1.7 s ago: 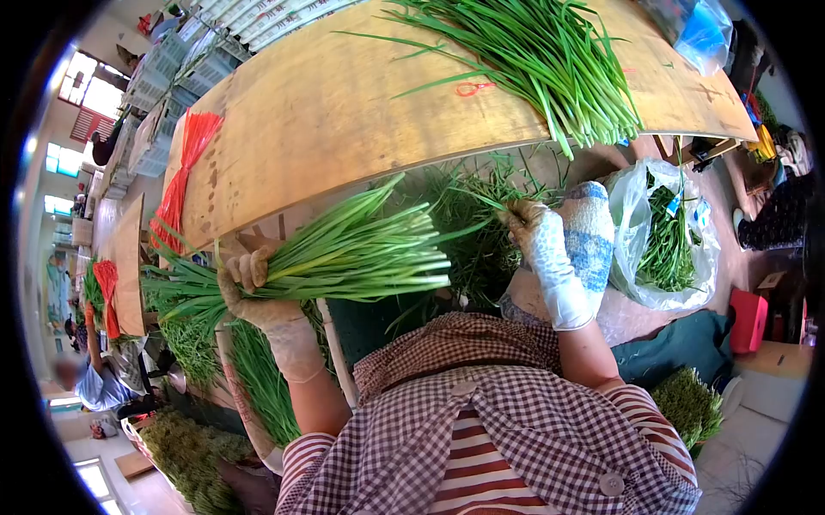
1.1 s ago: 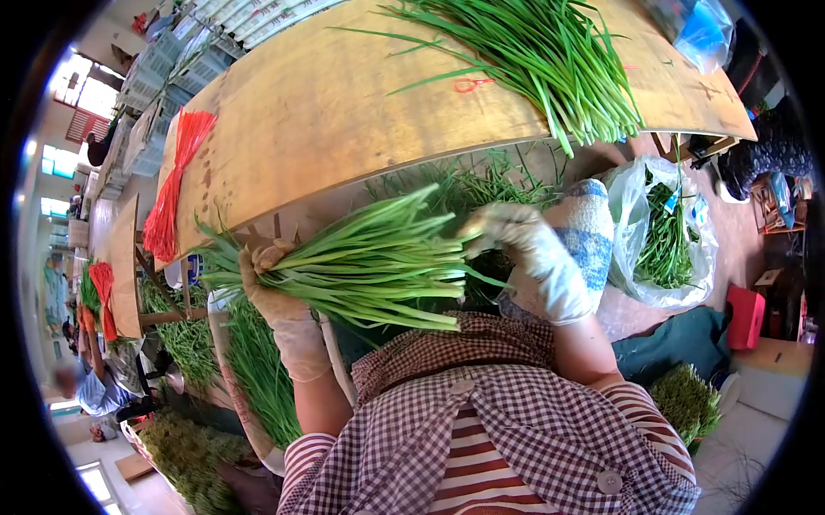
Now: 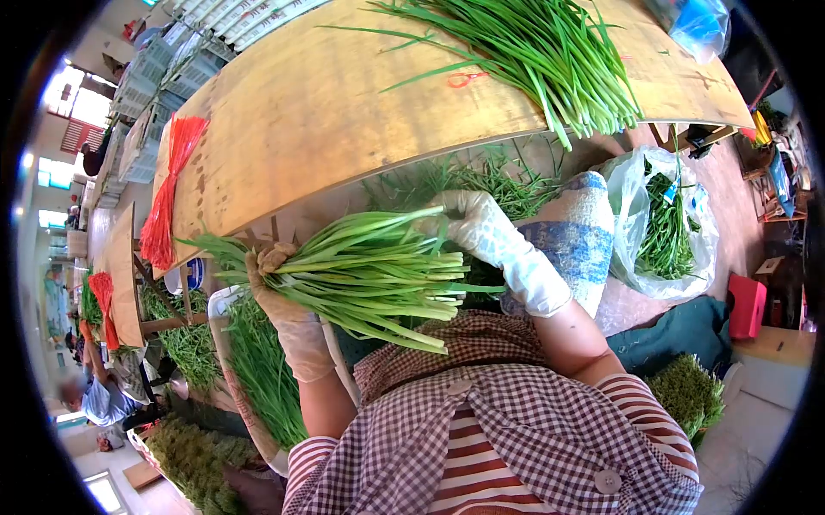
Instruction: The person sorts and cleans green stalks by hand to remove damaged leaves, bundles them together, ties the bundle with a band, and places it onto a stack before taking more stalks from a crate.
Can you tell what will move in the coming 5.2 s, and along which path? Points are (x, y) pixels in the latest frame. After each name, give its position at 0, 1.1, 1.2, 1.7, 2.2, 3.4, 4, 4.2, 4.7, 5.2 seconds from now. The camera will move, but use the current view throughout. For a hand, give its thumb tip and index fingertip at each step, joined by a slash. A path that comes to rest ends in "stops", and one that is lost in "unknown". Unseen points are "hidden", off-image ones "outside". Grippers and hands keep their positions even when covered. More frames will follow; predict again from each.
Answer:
large bunch of green chives: (348, 273) (348, 275) (346, 279) (333, 276) (336, 280) (334, 282) (337, 282) (325, 281) (328, 269) (316, 267)
left hand: (248, 256)/(260, 266) (234, 250)/(250, 267) (234, 250)/(250, 268) (219, 262)/(232, 278) (226, 264)/(239, 277) (217, 267)/(229, 283) (228, 261)/(240, 281) (215, 271)/(229, 287) (213, 270)/(229, 282) (202, 281)/(219, 293)
right hand: (420, 230)/(421, 222) (432, 231)/(427, 225) (431, 248)/(428, 241) (475, 197)/(477, 170) (466, 191)/(456, 181) (417, 251)/(405, 241) (422, 212)/(407, 197) (455, 206)/(450, 181) (430, 256)/(419, 235) (497, 201)/(494, 184)

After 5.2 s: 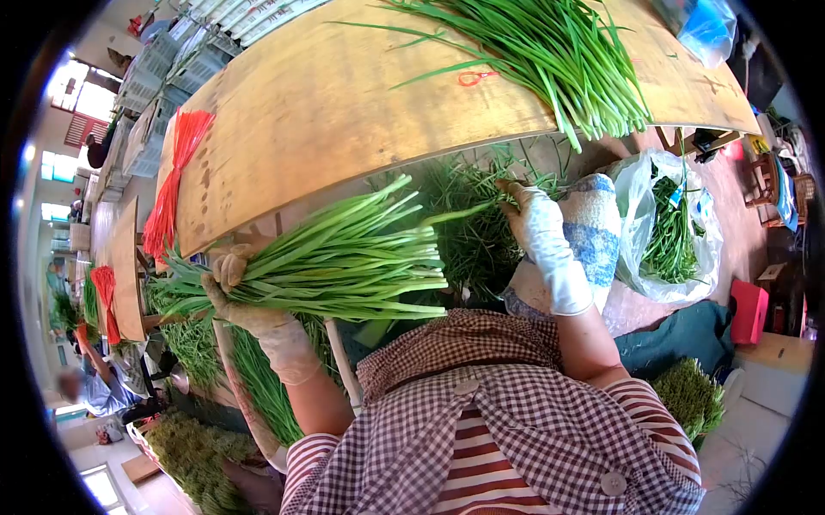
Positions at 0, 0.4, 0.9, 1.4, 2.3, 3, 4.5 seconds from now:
large bunch of green chives: (322, 264) (322, 269) (334, 269) (324, 275) (335, 267) (319, 264) (305, 265)
left hand: (206, 277)/(223, 290) (225, 258)/(239, 269) (211, 266)/(229, 268) (219, 281)/(226, 285) (222, 264)/(235, 278) (205, 282)/(218, 292) (205, 275)/(220, 287)
right hand: (505, 201)/(502, 184) (428, 228)/(426, 218) (431, 241)/(423, 223) (506, 195)/(499, 184) (412, 273)/(401, 256) (463, 245)/(450, 221) (417, 254)/(424, 246)

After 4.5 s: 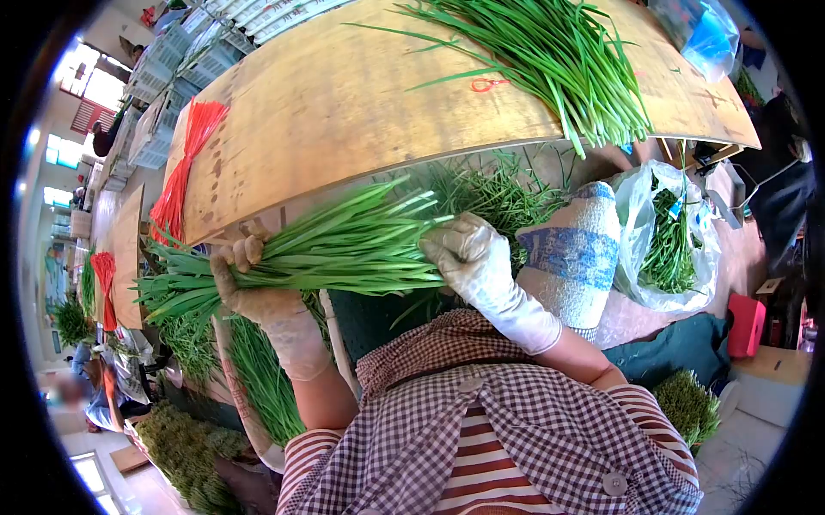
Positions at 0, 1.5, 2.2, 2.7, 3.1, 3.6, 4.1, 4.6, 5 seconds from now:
large bunch of green chives: (316, 254) (314, 258) (316, 252) (310, 248) (317, 252) (322, 260) (320, 265) (337, 263) (304, 274)
left hand: (215, 257)/(229, 271) (251, 255)/(264, 266) (219, 255)/(241, 259) (204, 265)/(217, 275) (198, 273)/(216, 290) (204, 272)/(223, 291) (198, 277)/(210, 295) (214, 264)/(224, 280) (207, 281)/(210, 272)
right hand: (426, 248)/(433, 240) (471, 225)/(470, 206) (464, 214)/(455, 198) (575, 178)/(575, 160) (434, 253)/(428, 239) (423, 273)/(417, 255) (447, 216)/(434, 211) (405, 234)/(400, 227) (488, 214)/(491, 201)

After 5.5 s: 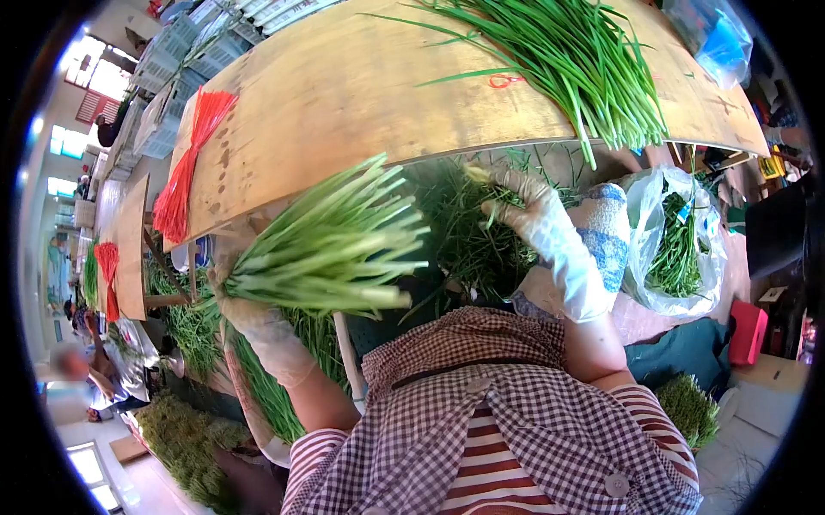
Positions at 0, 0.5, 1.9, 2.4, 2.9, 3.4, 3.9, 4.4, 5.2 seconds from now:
large bunch of green chives: (320, 248) (327, 225) (330, 230) (349, 250) (319, 252) (315, 252) (312, 267) (289, 286) (290, 72)
left hand: (222, 265)/(232, 267) (225, 258)/(232, 261) (222, 257)/(230, 262) (227, 257)/(234, 264) (200, 279)/(214, 290) (196, 279)/(217, 296) (196, 280)/(218, 298) (173, 262)/(188, 280) (248, 220)/(262, 215)
right hand: (487, 193)/(478, 182) (423, 251)/(423, 218) (467, 227)/(465, 210) (449, 205)/(442, 197) (425, 276)/(416, 252) (439, 252)/(430, 232) (423, 287)/(426, 272) (452, 301)/(449, 160) (365, 174)/(372, 152)

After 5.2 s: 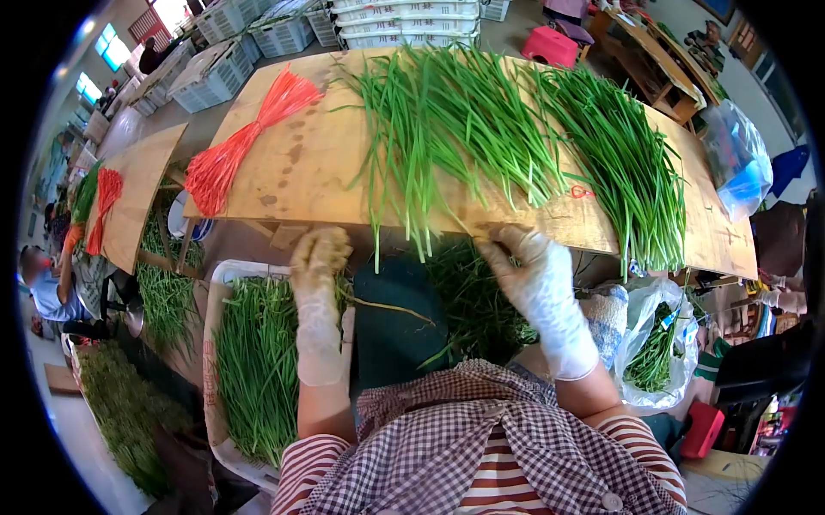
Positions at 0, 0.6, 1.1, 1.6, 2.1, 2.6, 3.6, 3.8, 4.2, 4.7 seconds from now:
small bunch of green chives: (402, 161) (399, 158) (400, 171) (398, 173) (396, 176) (403, 174) (406, 174) (402, 196) (414, 204) (409, 204)
left hand: (325, 234)/(334, 232) (405, 238)/(412, 234) (384, 233)/(406, 234) (378, 236)/(401, 238) (380, 241)/(399, 237) (401, 254)/(407, 249) (408, 235)/(420, 237) (423, 237)/(436, 235) (450, 269)/(443, 251) (440, 253)/(446, 249)
right hand: (484, 245)/(495, 228) (420, 212)/(434, 214) (504, 298)/(496, 291) (414, 276)/(449, 268) (518, 327)/(528, 322) (415, 272)/(415, 269) (444, 240)/(456, 231) (449, 269)/(438, 271) (463, 271)/(463, 253) (458, 280)/(458, 279)

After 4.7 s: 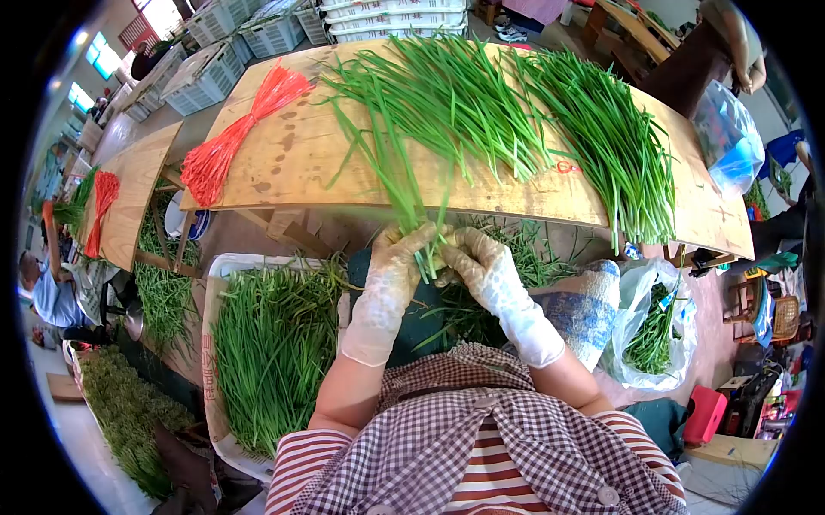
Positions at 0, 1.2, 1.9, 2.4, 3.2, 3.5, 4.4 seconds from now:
small bunch of green chives: (394, 178) (350, 164) (379, 163) (388, 164) (409, 157) (414, 160) (378, 161)
left hand: (428, 225)/(433, 223) (402, 184)/(400, 179) (443, 201)/(443, 199) (441, 195)/(449, 199) (442, 202)/(450, 207) (445, 217)/(452, 213) (433, 204)/(442, 213)
right hand: (446, 251)/(446, 252) (500, 255)/(506, 250) (459, 223)/(468, 218) (478, 236)/(478, 224) (457, 248)/(462, 241) (448, 238)/(455, 233) (470, 222)/(462, 239)

